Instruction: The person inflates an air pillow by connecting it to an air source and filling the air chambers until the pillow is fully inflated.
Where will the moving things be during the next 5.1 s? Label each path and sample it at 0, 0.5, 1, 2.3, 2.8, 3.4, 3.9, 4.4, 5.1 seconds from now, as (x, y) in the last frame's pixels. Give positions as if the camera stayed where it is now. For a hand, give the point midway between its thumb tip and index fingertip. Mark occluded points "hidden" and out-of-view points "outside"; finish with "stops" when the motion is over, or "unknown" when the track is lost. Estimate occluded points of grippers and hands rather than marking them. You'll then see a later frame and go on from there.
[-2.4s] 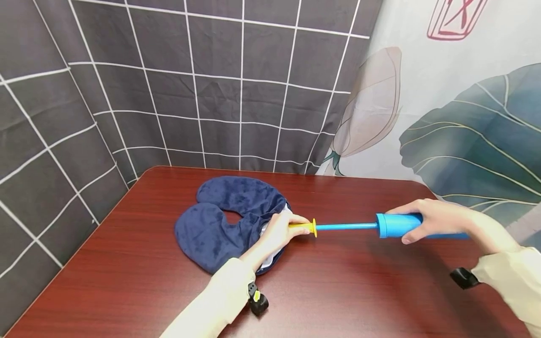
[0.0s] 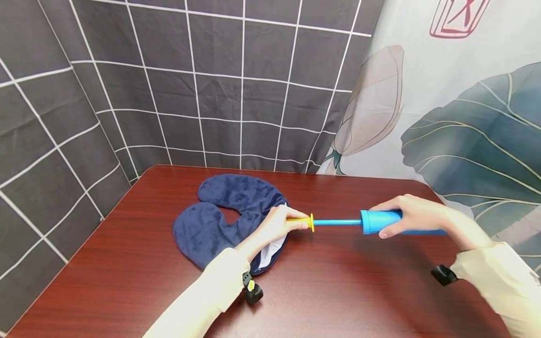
blue hand pump with yellow nozzle: (380, 222) (386, 224) (353, 221) (337, 220) (373, 221) (376, 223) (348, 222) (324, 220) (340, 221)
right hand: (379, 226) (382, 228) (349, 225) (335, 225) (373, 225) (375, 227) (345, 226) (320, 224) (337, 224)

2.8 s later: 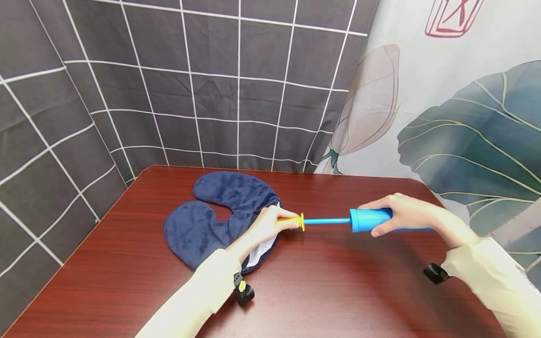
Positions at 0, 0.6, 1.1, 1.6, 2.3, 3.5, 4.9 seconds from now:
blue hand pump with yellow nozzle: (370, 220) (373, 222) (345, 222) (321, 220) (337, 220) (361, 219) (331, 219)
right hand: (370, 224) (372, 225) (342, 225) (318, 223) (335, 223) (358, 222) (327, 222)

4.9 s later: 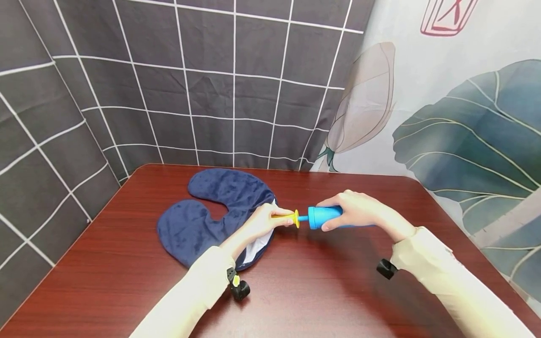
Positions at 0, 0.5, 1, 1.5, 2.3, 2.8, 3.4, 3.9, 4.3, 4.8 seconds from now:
blue hand pump with yellow nozzle: (327, 217) (359, 210) (376, 202) (346, 201) (312, 211) (321, 216) (355, 212) (376, 207) (367, 209) (340, 209)
right hand: (323, 219) (356, 214) (373, 207) (345, 206) (309, 215) (334, 219) (371, 215) (397, 208) (385, 211) (355, 211)

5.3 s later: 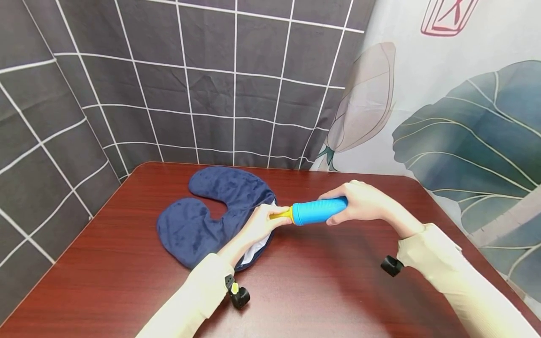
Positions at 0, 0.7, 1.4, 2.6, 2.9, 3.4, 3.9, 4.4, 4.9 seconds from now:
blue hand pump with yellow nozzle: (314, 211) (340, 208) (376, 205) (316, 212) (317, 212) (339, 210) (369, 206) (364, 207) (333, 209)
right hand: (327, 213) (358, 210) (400, 205) (328, 212) (330, 214) (354, 211) (390, 206) (380, 207) (347, 209)

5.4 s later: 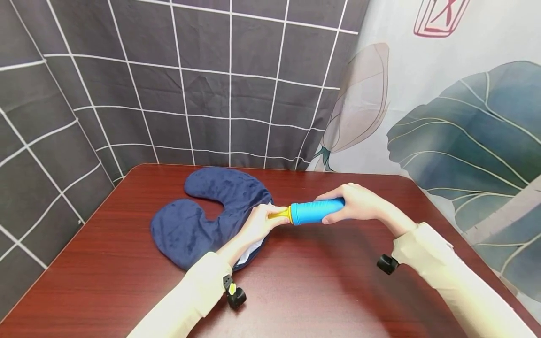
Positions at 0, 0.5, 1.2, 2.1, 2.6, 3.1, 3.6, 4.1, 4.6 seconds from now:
blue hand pump with yellow nozzle: (312, 211) (323, 210) (363, 205) (343, 211) (318, 212) (310, 216) (334, 214) (365, 214) (359, 216)
right hand: (323, 213) (336, 212) (381, 205) (357, 213) (329, 214) (321, 218) (350, 216) (382, 215) (374, 217)

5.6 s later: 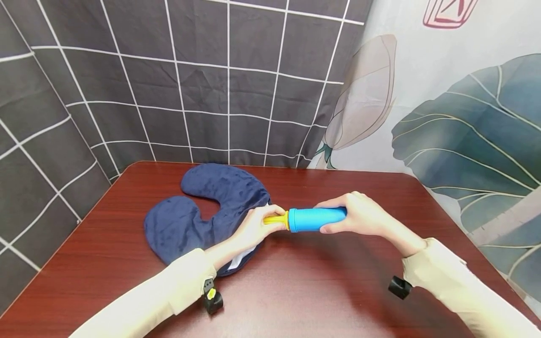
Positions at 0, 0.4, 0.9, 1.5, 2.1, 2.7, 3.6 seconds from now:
blue hand pump with yellow nozzle: (311, 220) (316, 222) (349, 219) (377, 216) (343, 217) (310, 221) (339, 218)
right hand: (322, 222) (328, 225) (367, 220) (397, 216) (356, 218) (321, 221) (354, 219)

